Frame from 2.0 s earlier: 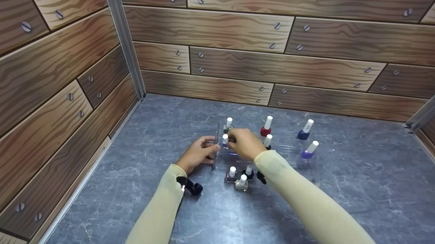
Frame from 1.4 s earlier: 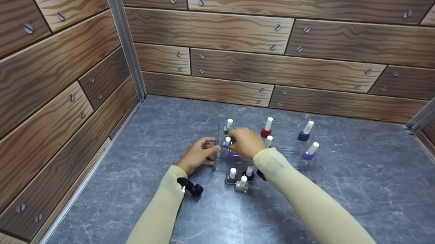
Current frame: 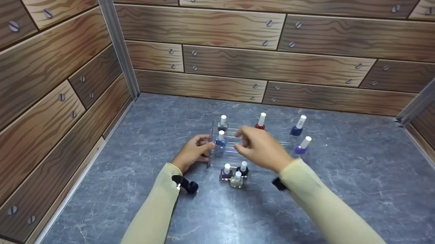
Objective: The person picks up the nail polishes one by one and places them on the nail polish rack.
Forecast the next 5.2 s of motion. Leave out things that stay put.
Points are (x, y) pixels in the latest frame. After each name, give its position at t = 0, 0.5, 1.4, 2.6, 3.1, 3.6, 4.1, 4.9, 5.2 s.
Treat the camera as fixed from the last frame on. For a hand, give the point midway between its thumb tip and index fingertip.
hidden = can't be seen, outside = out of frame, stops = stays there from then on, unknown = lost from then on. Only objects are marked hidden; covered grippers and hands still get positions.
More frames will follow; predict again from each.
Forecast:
pale gold nail polish bottle: (237, 180) (237, 180) (237, 180) (237, 180) (237, 180) (237, 180) (233, 182) (239, 188) (239, 188)
right hand: (240, 145) (286, 152) (283, 168) (279, 172) (256, 183) (248, 186) (242, 188) stops

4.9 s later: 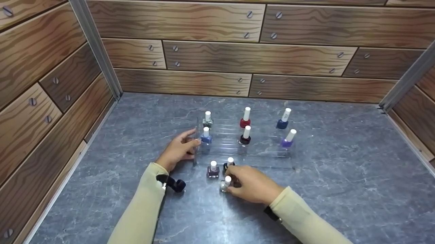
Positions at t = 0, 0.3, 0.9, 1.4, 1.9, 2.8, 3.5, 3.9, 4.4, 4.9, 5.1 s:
pale gold nail polish bottle: (226, 184) (226, 184) (230, 185) (231, 185) (230, 185) (234, 185) (285, 146) (291, 148) (288, 151) (286, 156) (286, 158)
right hand: (233, 187) (231, 186) (236, 186) (237, 186) (236, 187) (240, 186) (287, 150) (294, 151) (291, 154) (290, 157) (289, 159)

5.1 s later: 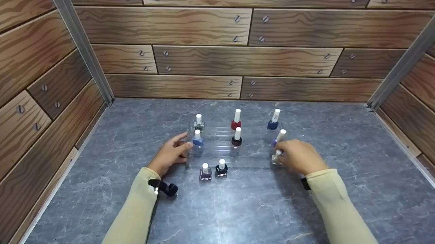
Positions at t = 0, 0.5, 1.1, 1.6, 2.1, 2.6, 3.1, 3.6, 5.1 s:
right hand: (280, 159) (281, 158) (280, 145) (275, 147) (271, 150) (269, 153) (266, 156) (265, 158) (228, 171)

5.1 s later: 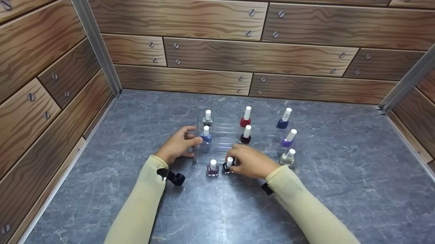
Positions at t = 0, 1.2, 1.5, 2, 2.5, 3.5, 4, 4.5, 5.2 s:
square black nail polish bottle: (229, 165) (258, 135) (261, 134) (260, 136) (257, 142) (253, 149) (247, 151) (244, 154) (246, 155)
right hand: (235, 168) (263, 139) (266, 137) (265, 139) (263, 144) (259, 150) (252, 153) (249, 155) (264, 145)

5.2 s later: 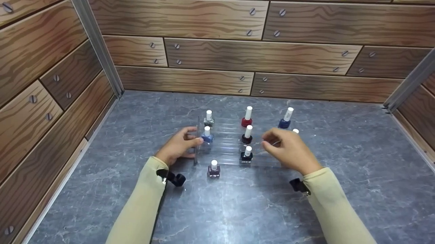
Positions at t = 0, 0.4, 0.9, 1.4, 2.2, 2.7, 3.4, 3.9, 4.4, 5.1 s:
dark mauve nail polish bottle: (214, 169) (214, 169) (214, 169) (214, 169) (214, 169) (214, 169) (214, 169) (214, 167) (222, 158) (234, 140)
right hand: (266, 145) (267, 145) (266, 144) (265, 145) (264, 147) (249, 159) (220, 170) (220, 170) (228, 162) (241, 143)

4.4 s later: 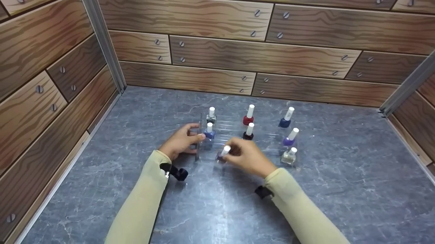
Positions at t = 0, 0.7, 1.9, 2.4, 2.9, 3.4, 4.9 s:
dark mauve nail polish bottle: (223, 155) (235, 137) (234, 138) (217, 145) (207, 148) stops
right hand: (229, 158) (243, 140) (241, 141) (224, 147) (215, 148) (213, 148) (302, 144)

